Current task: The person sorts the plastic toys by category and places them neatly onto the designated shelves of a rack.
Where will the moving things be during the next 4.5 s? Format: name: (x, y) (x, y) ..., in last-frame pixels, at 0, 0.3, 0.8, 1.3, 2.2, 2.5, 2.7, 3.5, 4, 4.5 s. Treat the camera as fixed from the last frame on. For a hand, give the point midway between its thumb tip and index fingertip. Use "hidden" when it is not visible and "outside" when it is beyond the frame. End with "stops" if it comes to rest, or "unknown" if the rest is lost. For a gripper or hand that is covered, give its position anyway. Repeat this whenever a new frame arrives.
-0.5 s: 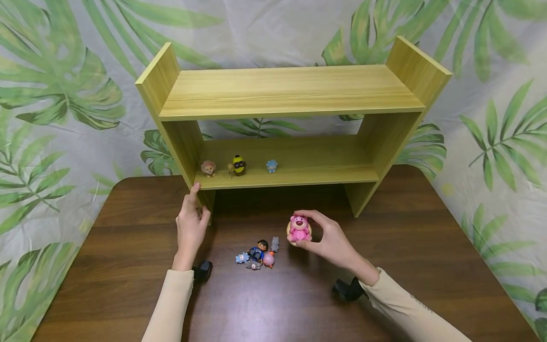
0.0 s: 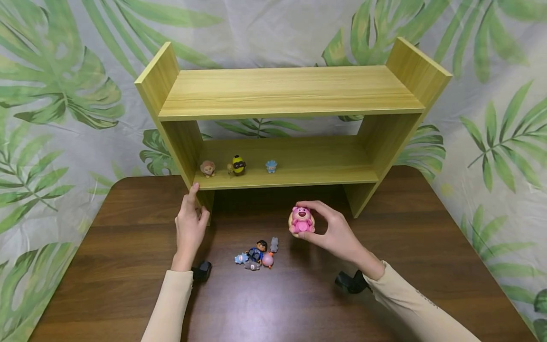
pink bear toy: (301, 220) (302, 211) (302, 197) (304, 185) (308, 165) stops
right hand: (300, 219) (301, 209) (302, 195) (304, 182) (309, 161) (310, 159) (309, 158) (309, 157) (319, 160) (320, 173)

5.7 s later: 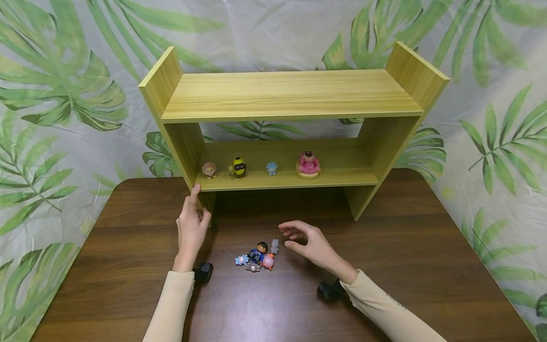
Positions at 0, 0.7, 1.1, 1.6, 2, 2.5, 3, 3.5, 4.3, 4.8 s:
small gray bunny figure: (274, 246) (274, 246) (275, 246) (276, 244) (280, 239) (287, 230) (294, 220) (306, 206) (323, 193) (332, 186)
right hand: (286, 234) (277, 243) (275, 243) (276, 243) (281, 238) (289, 229) (297, 218) (308, 207) (326, 192) (334, 185)

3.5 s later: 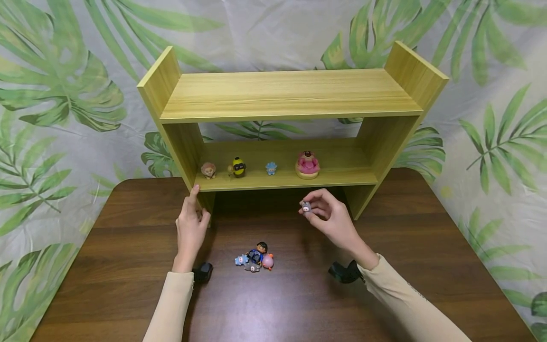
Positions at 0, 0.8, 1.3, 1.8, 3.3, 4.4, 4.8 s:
small gray bunny figure: (305, 206) (323, 193) (331, 186) (344, 175) (344, 168) stops
right hand: (308, 207) (325, 192) (334, 184) (345, 173) (347, 166) (348, 186) (326, 203)

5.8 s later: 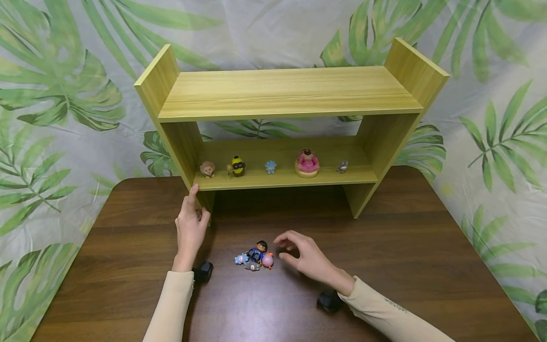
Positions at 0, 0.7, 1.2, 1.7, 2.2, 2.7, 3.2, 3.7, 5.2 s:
pink duck toy: (268, 260) (268, 260) (268, 259) (270, 258) (275, 253) (276, 243) (277, 225) (276, 209) (259, 173)
right hand: (281, 247) (274, 257) (270, 257) (272, 256) (277, 251) (277, 242) (277, 226) (275, 211) (259, 174)

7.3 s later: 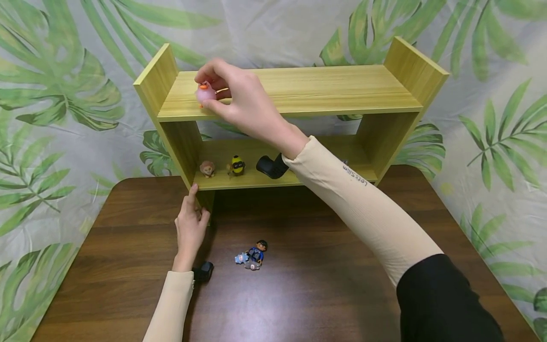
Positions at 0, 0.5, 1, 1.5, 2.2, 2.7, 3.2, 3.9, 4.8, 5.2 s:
right hand: (204, 92) (202, 91) (202, 92) (224, 97) (261, 131) (263, 185) (263, 213) (265, 230) (260, 251) (255, 252)

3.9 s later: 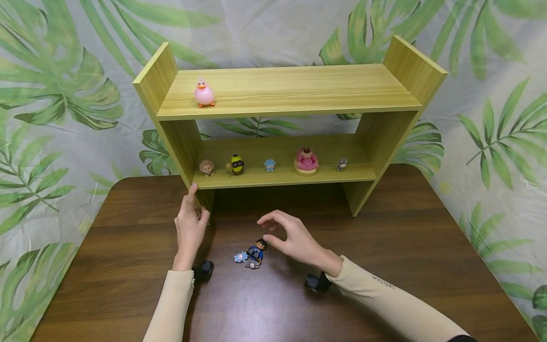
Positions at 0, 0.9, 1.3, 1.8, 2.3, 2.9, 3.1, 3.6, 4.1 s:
toy man in blue shirt: (257, 251) (257, 251) (257, 251) (260, 250) (265, 246) (273, 235) (274, 230) (278, 222) (280, 214)
right hand: (265, 229) (260, 250) (255, 251) (259, 249) (266, 244) (274, 234) (276, 230) (279, 221) (282, 212)

